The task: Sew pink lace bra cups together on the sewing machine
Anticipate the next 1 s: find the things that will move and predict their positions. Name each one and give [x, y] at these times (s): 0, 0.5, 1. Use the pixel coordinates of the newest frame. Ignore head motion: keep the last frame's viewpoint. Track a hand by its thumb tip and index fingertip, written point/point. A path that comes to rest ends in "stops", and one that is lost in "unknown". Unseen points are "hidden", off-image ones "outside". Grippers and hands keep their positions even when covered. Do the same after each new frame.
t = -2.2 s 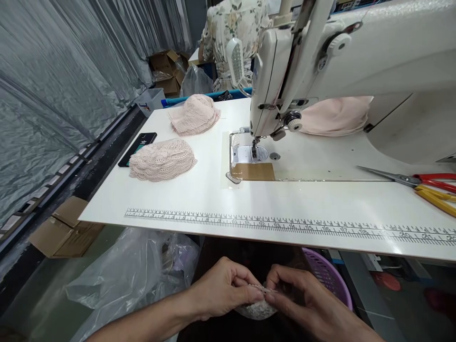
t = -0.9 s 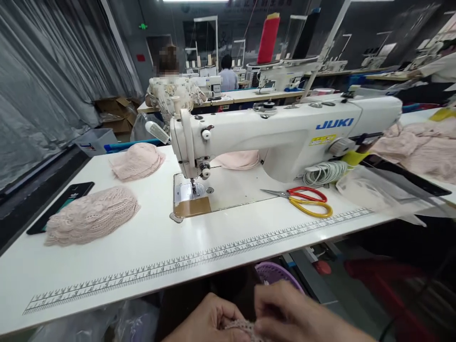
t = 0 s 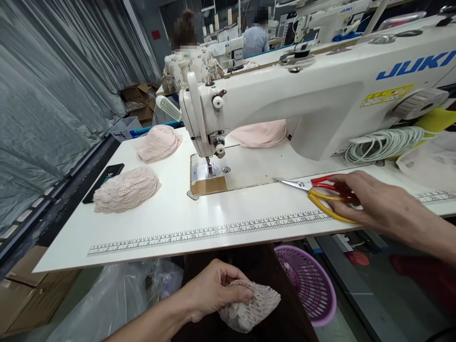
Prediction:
red and yellow scissors: [313, 188] [302, 303] [293, 317]
pink lace bra cup: [251, 305] [247, 322] [239, 312]
left hand: [260, 295]/[257, 293] [246, 307]/[254, 302] [241, 300]/[249, 296]
right hand: [329, 190]/[332, 185] [322, 339]/[288, 279] outside/[287, 296]

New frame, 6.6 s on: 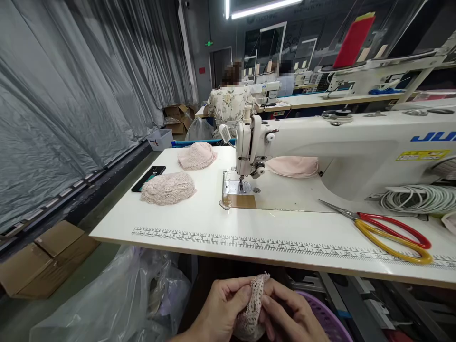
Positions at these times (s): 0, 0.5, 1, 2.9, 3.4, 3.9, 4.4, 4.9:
pink lace bra cup: [253, 306] [232, 243] [216, 198] stops
sheer mesh cup lining: hidden hidden hidden [309, 177] [372, 230] [311, 302] [266, 292] [274, 228]

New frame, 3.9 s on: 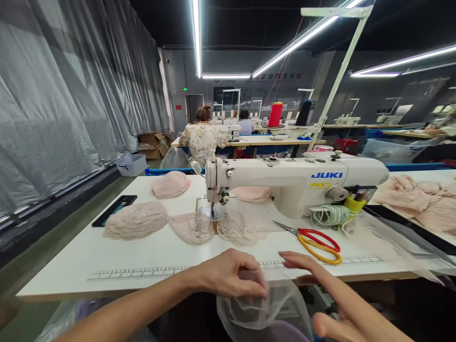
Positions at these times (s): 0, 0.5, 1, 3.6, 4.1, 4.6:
sheer mesh cup lining: [264, 309] [233, 313] [238, 248] [263, 208] [269, 231] [282, 278]
left hand: [268, 295]/[266, 297] [225, 290]/[245, 289] [225, 237]/[230, 241] [252, 206]/[254, 201] unknown
right hand: [287, 310]/[273, 254] [242, 277]/[262, 294] [246, 235]/[255, 250] unknown

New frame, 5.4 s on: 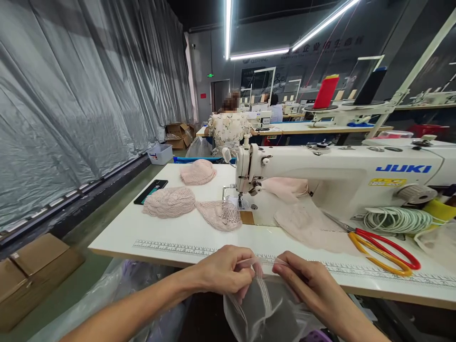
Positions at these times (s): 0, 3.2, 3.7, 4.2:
sheer mesh cup lining: [262, 309] [284, 229] [282, 285] [236, 292]
left hand: [248, 276]/[261, 281] [267, 214]/[266, 201] [279, 276]/[272, 246] [246, 281]/[253, 291]

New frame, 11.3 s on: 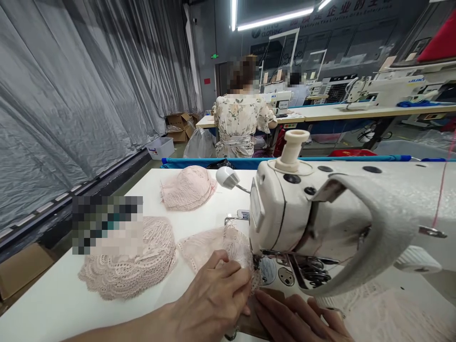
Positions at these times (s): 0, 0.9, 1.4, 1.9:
pink lace bra cup: [214, 251] [215, 279] [225, 270] [226, 276]
sheer mesh cup lining: [239, 256] [233, 281] [239, 272] [241, 280]
left hand: [253, 294]/[250, 297] outside/[252, 315] outside/[263, 287] outside/[255, 322]

